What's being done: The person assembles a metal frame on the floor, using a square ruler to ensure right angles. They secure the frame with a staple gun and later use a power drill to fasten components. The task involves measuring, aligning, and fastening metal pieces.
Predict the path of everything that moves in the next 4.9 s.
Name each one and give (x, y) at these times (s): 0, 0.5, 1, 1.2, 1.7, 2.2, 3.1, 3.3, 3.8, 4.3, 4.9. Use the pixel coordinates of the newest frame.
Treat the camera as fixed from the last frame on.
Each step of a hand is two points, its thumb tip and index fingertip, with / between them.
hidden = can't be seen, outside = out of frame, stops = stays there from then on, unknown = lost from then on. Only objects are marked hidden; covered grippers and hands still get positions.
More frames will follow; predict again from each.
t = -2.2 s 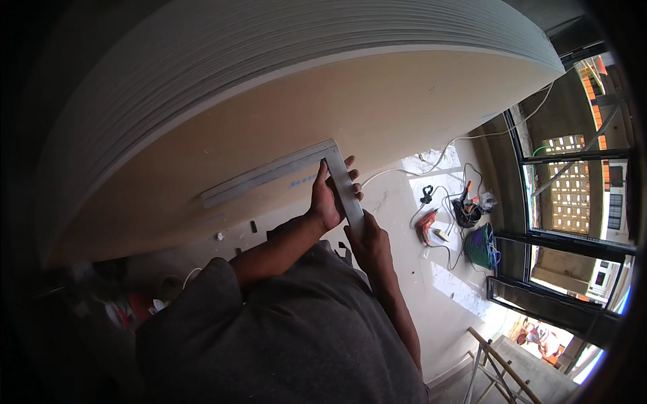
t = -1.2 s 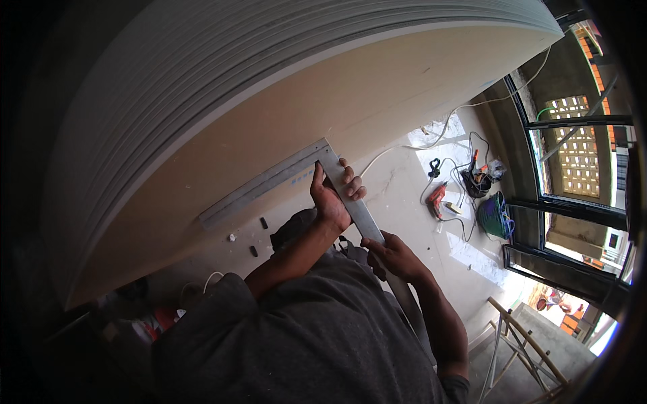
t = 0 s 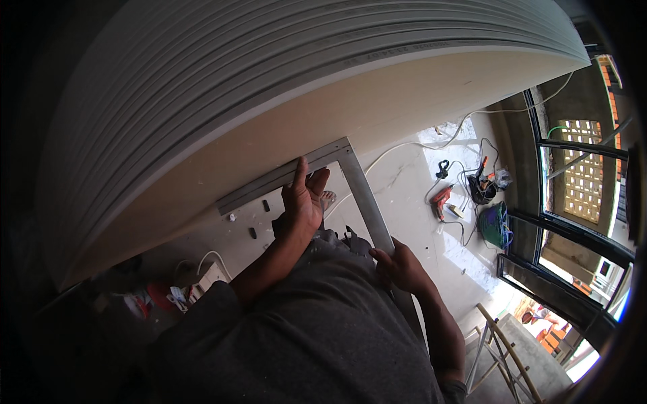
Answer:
L-shaped metal frame: (354, 174) (353, 174) (355, 173) (358, 174) (351, 180) (356, 187) (356, 185) (354, 186) (440, 244) (523, 307) (519, 367)
left hand: (302, 160)/(305, 161) (302, 158)/(304, 159) (305, 158)/(307, 158) (306, 157)/(309, 157) (320, 163)/(341, 158) (332, 163)/(360, 154) (332, 158)/(360, 159) (334, 160)/(361, 162) (444, 232)/(456, 250) (540, 305)/(529, 324) (543, 343)/(520, 360)
right hand: (371, 250)/(374, 250) (372, 250)/(376, 251) (371, 246)/(376, 255) (371, 247)/(376, 256) (364, 248)/(362, 249) (360, 241)/(360, 241) (360, 242)/(359, 241) (357, 243)/(358, 240) (393, 293)/(385, 285) (454, 319)/(450, 314) (535, 377)/(551, 382)

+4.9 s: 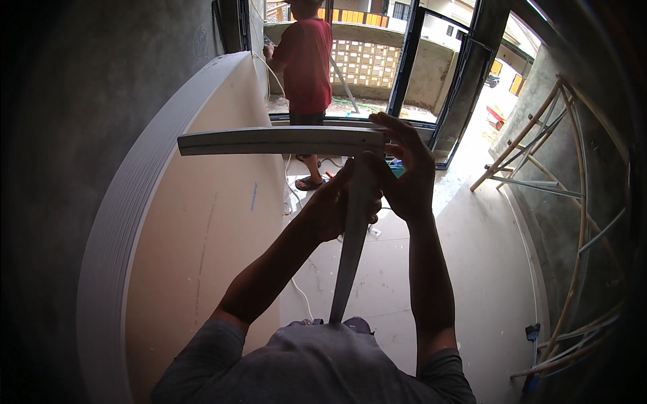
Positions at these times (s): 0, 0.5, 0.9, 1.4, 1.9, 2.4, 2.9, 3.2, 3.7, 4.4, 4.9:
L-shaped metal frame: (363, 182) (351, 188) (342, 190) (341, 192) (320, 194) (306, 191) (298, 188) (309, 170) (343, 162) (358, 188) (392, 229)
left hand: (341, 156)/(379, 175) (328, 163)/(368, 181) (320, 164)/(359, 183) (300, 156)/(360, 175) (260, 158)/(339, 165) (245, 142)/(329, 146) (240, 138)/(307, 143) (267, 139)/(320, 143) (365, 181)/(333, 136) (363, 217)/(353, 196) (393, 263)/(384, 223)
right hand: (365, 153)/(381, 116) (338, 155)/(358, 135) (344, 147)/(350, 137) (349, 150)/(347, 140) (319, 144)/(318, 136) (303, 143)/(300, 135) (296, 141)/(293, 131) (311, 126)/(307, 115) (361, 130)/(364, 118) (370, 189)/(378, 181) (430, 228)/(410, 214)

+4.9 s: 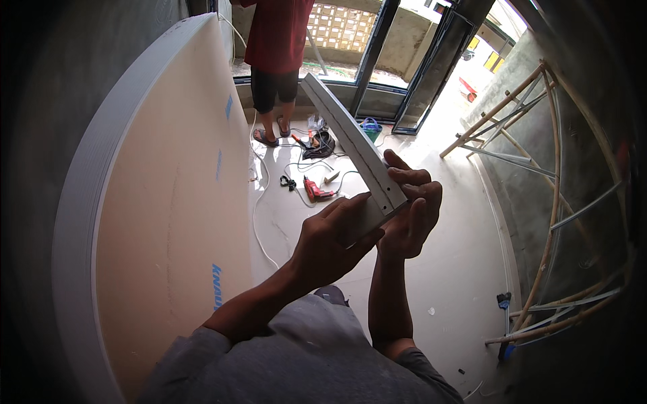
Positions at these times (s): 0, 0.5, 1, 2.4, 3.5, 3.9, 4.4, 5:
L-shaped metal frame: (379, 200) (383, 222) (390, 230) (448, 204) (401, 141) (389, 139) (380, 145) (367, 209)
left hand: (379, 236)/(369, 193) (381, 255)/(371, 213) (384, 266)/(378, 224) (444, 205)/(444, 213) (407, 142)/(401, 147) (394, 139)/(386, 140) (385, 145)/(378, 146) (368, 206)/(364, 210)
right hand: (425, 200)/(401, 183) (412, 223)/(409, 207) (431, 232)/(415, 219) (447, 207)/(449, 197) (447, 169)/(445, 170) (418, 154)/(412, 155) (417, 152)/(415, 153) (373, 170)/(372, 171)

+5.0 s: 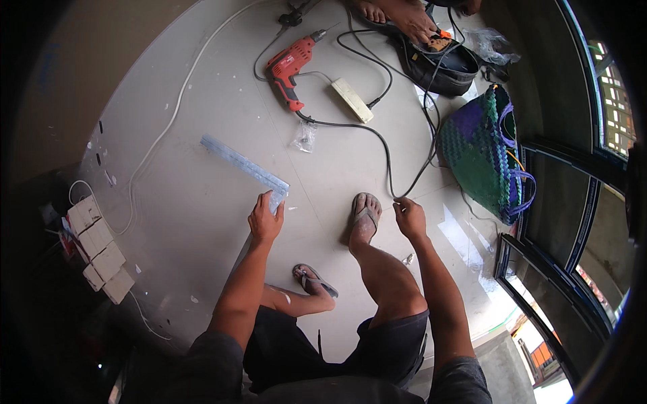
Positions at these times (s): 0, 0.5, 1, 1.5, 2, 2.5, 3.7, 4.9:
L-shaped metal frame: (275, 198) (295, 187) (298, 188) (302, 188) (299, 188) (299, 185) (305, 186) (310, 182)
orange-handled rivet gun: (430, 38) (430, 38) (430, 38) (400, 111) (418, 146) (414, 164) (399, 173) (399, 173)
black drill power cord: (388, 167) (391, 145) (382, 138) stops
small metal rivet: hidden hidden hidden hidden hidden hidden (395, 117) (322, 173)
left hand: (284, 201)/(272, 191) (299, 191)/(288, 182) (304, 192)/(294, 183) (308, 191)/(298, 181) (306, 191)/(296, 182) (305, 191)/(295, 181) (309, 192)/(300, 179) (318, 186)/(301, 163)
right hand: (396, 203)/(397, 199) (384, 167)/(384, 165) (394, 165)/(397, 161) (418, 120)/(419, 113) (433, 156)/(434, 151) (430, 177)/(433, 166) (401, 123)/(401, 121) (326, 172)/(327, 170)

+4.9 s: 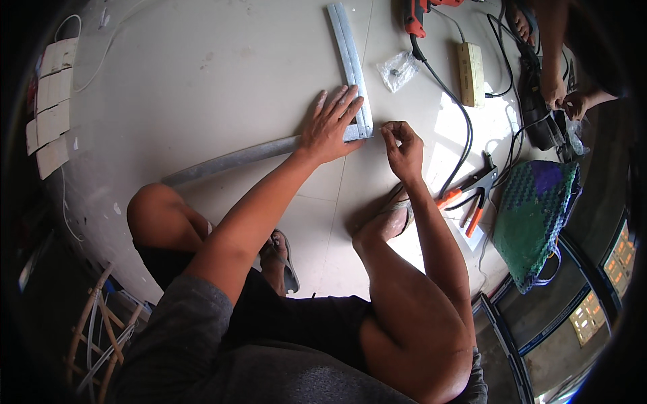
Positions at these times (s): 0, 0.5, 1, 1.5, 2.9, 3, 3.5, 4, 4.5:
left hand: (361, 141)/(362, 99) (359, 142)/(362, 104) (360, 141)/(363, 104) (354, 139)/(359, 102) (361, 140)/(363, 104) (362, 139)/(363, 104) (363, 142)/(365, 105) (364, 141)/(372, 103) (358, 112)/(372, 102)
right hand: (385, 130)/(386, 129) (375, 137)/(377, 135) (370, 141)/(367, 135) (365, 144)/(364, 139) (378, 136)/(374, 125) (385, 121)/(380, 112) (366, 140)/(378, 137) (374, 138)/(376, 141) (377, 132)/(380, 136)

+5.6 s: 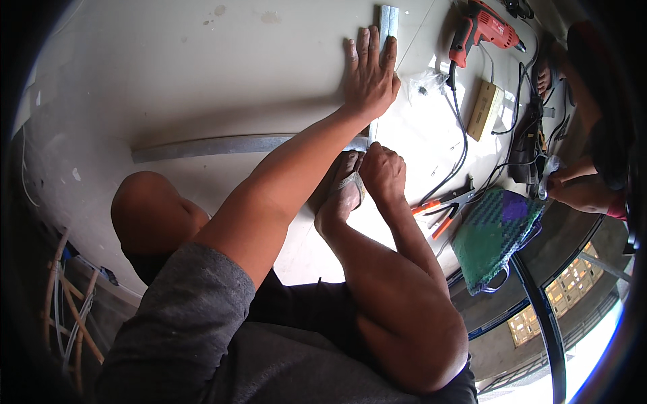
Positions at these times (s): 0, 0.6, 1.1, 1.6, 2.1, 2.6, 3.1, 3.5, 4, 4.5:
L-shaped metal frame: (358, 143) (356, 141) (366, 141) (365, 140) (372, 143) (355, 140) (356, 142) stops
left hand: (395, 75)/(391, 40) (401, 79)/(406, 47) (357, 152)/(366, 127) (360, 150)/(369, 126) (374, 133)/(383, 118) (381, 120)/(386, 113) (383, 117)/(392, 111) (382, 119)/(393, 111) (381, 123)/(390, 114) (384, 125)/(384, 115)
right hand: (369, 155)/(374, 159) (367, 154)/(372, 158) (387, 138)/(391, 130) (383, 117)/(396, 113) (371, 155)/(376, 155) (363, 151)/(370, 152) (370, 151)/(374, 152) (372, 157)/(374, 155) stops

